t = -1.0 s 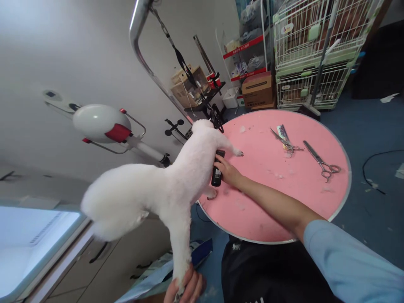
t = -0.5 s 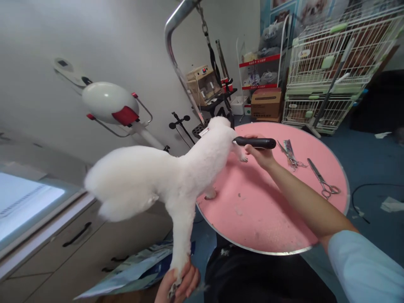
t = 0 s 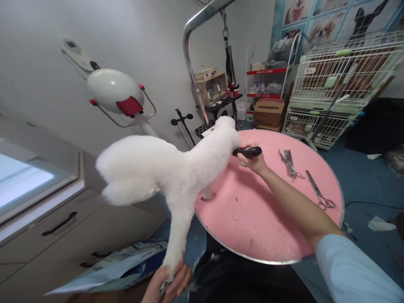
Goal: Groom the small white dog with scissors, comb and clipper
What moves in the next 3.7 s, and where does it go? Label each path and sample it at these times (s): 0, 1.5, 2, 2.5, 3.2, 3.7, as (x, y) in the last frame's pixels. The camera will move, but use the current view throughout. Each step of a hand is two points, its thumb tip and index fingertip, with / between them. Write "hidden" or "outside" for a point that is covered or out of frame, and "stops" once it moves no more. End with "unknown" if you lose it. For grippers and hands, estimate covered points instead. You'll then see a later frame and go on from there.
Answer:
black electric clipper: (248, 151) (288, 181) (278, 222) (266, 225) (249, 211) (240, 207)
small white dog: (189, 168) hidden hidden hidden (256, 186) (253, 175)
right hand: (239, 154)/(242, 150) (278, 178)/(281, 176) (270, 223)/(273, 213) (265, 226)/(268, 212) (249, 216)/(251, 205) (241, 201)/(241, 205)

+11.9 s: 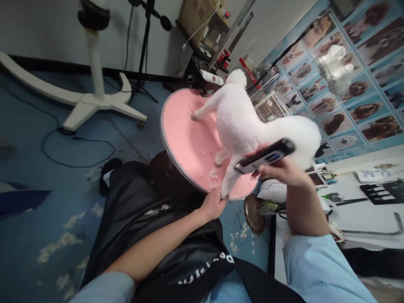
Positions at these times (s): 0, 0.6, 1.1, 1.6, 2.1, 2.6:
black electric clipper: (264, 157) (262, 178) (268, 178) (261, 174) (275, 182) (280, 175)
left hand: (226, 196)/(226, 194) (224, 196)/(221, 199) (226, 197)/(213, 204) (223, 205)/(210, 214) (222, 201)/(208, 210) (220, 194)/(209, 199)
right hand: (265, 172)/(262, 154) (253, 192)/(253, 176) (260, 190)/(263, 175) (263, 175)/(257, 168) (275, 181)/(267, 175) (277, 178)/(275, 172)

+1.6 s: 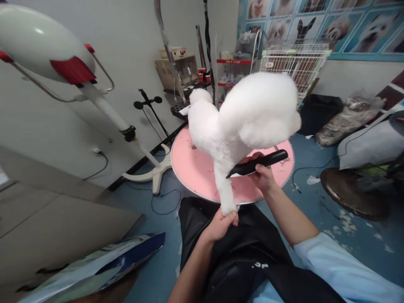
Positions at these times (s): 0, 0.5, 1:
black electric clipper: (258, 163) (276, 164) (275, 154)
left hand: (237, 212)/(234, 223) (236, 208)/(231, 219) (237, 200)/(232, 208)
right hand: (255, 165)/(254, 158) (269, 165)/(266, 160) (269, 161)/(271, 152)

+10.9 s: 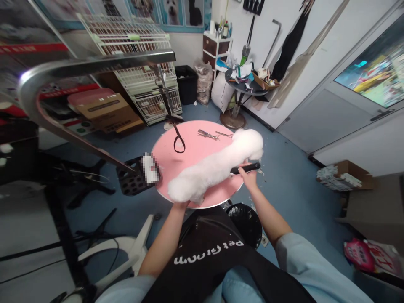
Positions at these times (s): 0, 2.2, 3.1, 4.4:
black electric clipper: (246, 168) (205, 209) (210, 204) (215, 189)
small white dog: (215, 167) (225, 166) (218, 166) (204, 163)
left hand: (188, 180)/(192, 175) (181, 186)/(187, 176) (198, 200)/(194, 192) (187, 194)/(187, 188)
right hand: (239, 167)/(241, 166) (199, 215)/(201, 205) (211, 210)/(209, 203) (215, 198)/(214, 188)

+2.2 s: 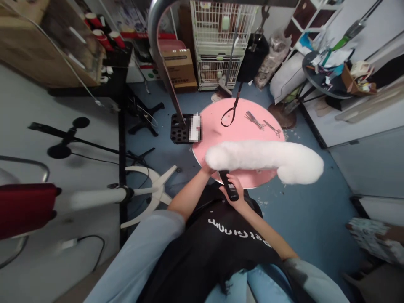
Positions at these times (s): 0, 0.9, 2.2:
black electric clipper: (229, 185) (232, 183) (244, 173)
small white dog: (262, 157) (255, 154) (243, 145)
left hand: (213, 155)/(221, 149) (222, 174)/(221, 166) (217, 164)/(218, 159)
right hand: (221, 186)/(227, 180) (230, 188)/(231, 182) (240, 181)/(243, 171)

